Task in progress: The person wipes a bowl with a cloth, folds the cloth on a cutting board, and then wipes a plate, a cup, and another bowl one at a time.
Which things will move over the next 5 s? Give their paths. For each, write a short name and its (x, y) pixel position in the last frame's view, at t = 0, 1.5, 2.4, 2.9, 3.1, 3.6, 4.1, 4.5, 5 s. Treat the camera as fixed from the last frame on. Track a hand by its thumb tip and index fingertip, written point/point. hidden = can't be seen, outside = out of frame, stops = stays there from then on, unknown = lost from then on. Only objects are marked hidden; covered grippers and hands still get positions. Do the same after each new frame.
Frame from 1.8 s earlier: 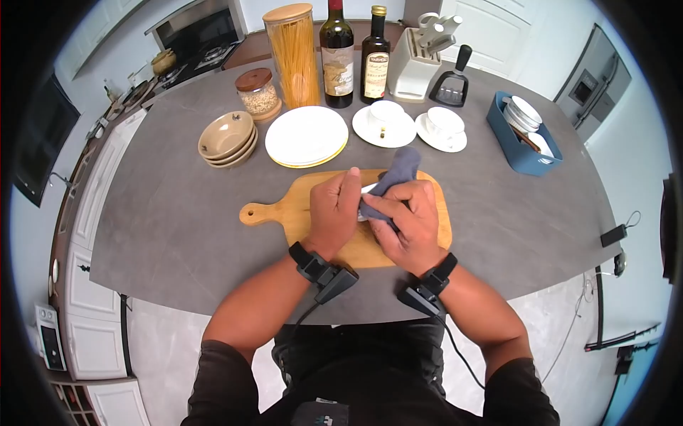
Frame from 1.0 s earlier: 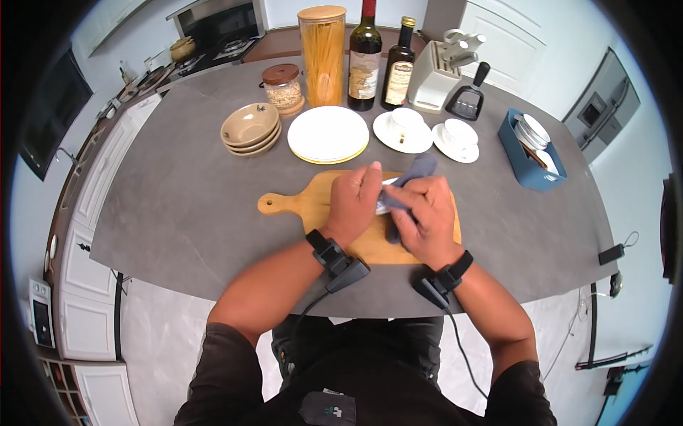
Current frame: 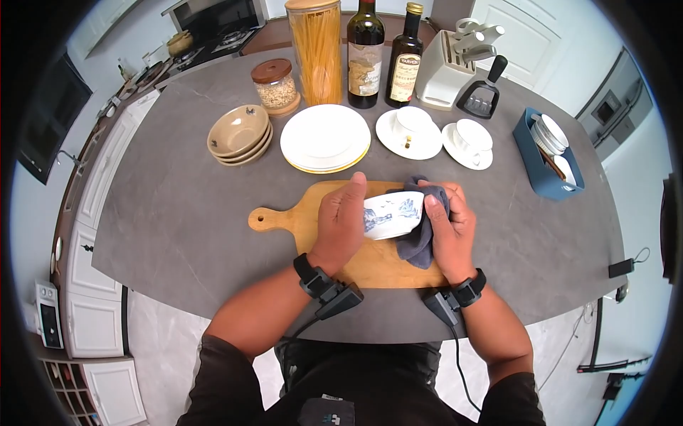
white bowl with blue pattern: (391, 214) (390, 226) (392, 230) (394, 229) (397, 229) (389, 221) (395, 205) (403, 214) (382, 212)
dark blue-gray cloth: (423, 224) (421, 227) (420, 227) (419, 226) (429, 218) (418, 230) (415, 219) (425, 223) (409, 230)
left hand: (356, 176)/(356, 212) (366, 183)/(356, 216) (370, 189)/(360, 220) (375, 190)/(363, 221) (374, 190)/(362, 220) (356, 180)/(359, 215) (400, 215)/(386, 224) (400, 210)/(394, 217) (366, 179)/(360, 210)
right hand: (427, 198)/(419, 191) (425, 216)/(415, 200) (423, 215)/(416, 202) (428, 209)/(418, 198) (449, 195)/(437, 187) (429, 211)/(427, 193) (407, 235)/(408, 213) (433, 201)/(434, 192) (403, 233)/(408, 218)

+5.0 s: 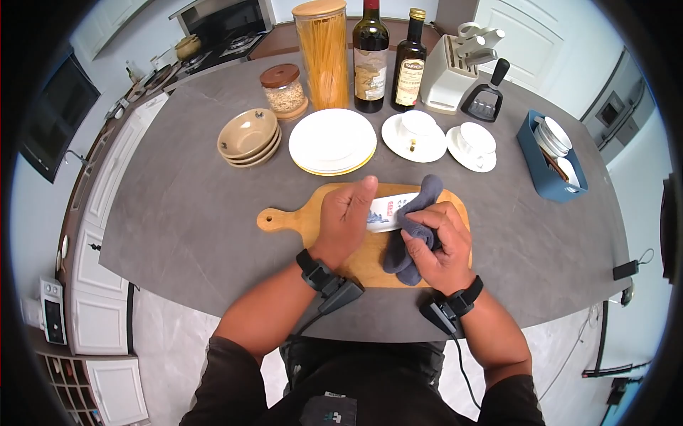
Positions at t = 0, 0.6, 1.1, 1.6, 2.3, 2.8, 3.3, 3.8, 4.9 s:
left hand: (371, 180)/(365, 210) (364, 175)/(359, 208) (362, 174)/(360, 207) (368, 177)/(363, 212) (375, 183)/(372, 215) (366, 175)/(362, 209) (347, 166)/(361, 198) (360, 177)/(370, 203) (384, 194)/(366, 218)
right hand: (407, 232)/(411, 217) (404, 235)/(411, 211) (408, 228)/(408, 201) (427, 205)/(441, 199) (404, 241)/(403, 221) (418, 216)/(423, 197) (424, 202)/(427, 189) (424, 203)/(428, 188) (411, 235)/(411, 206)

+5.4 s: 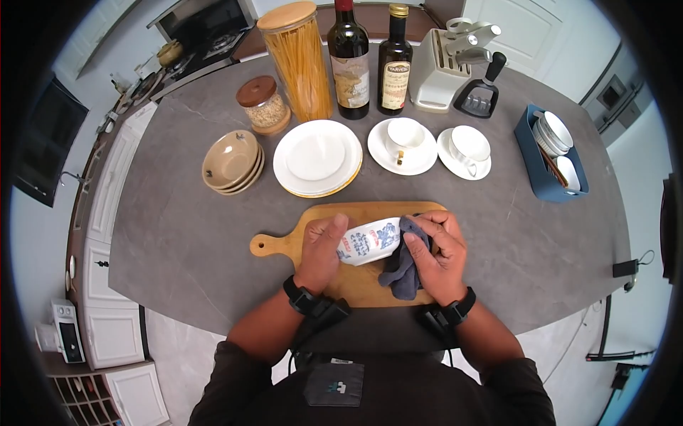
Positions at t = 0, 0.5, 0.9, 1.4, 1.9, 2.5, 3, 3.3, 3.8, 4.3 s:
right hand: (407, 237)/(410, 219) (409, 240)/(412, 224) (411, 243)/(414, 227) (405, 251)/(407, 235) (405, 243)/(408, 225) stops

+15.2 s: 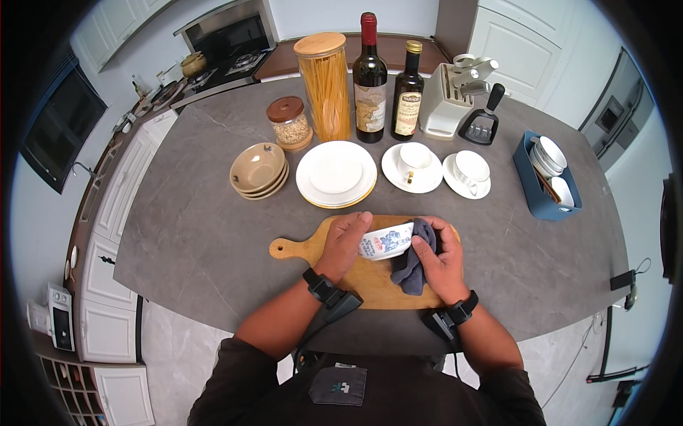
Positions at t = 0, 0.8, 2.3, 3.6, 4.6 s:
white bowl with blue pattern: (385, 241) (385, 241) (380, 244) (386, 250) (400, 259)
left hand: (366, 213)/(364, 238) (366, 214)/(364, 238) (371, 218)/(357, 240) (370, 219)/(363, 242) (381, 230)/(378, 256)

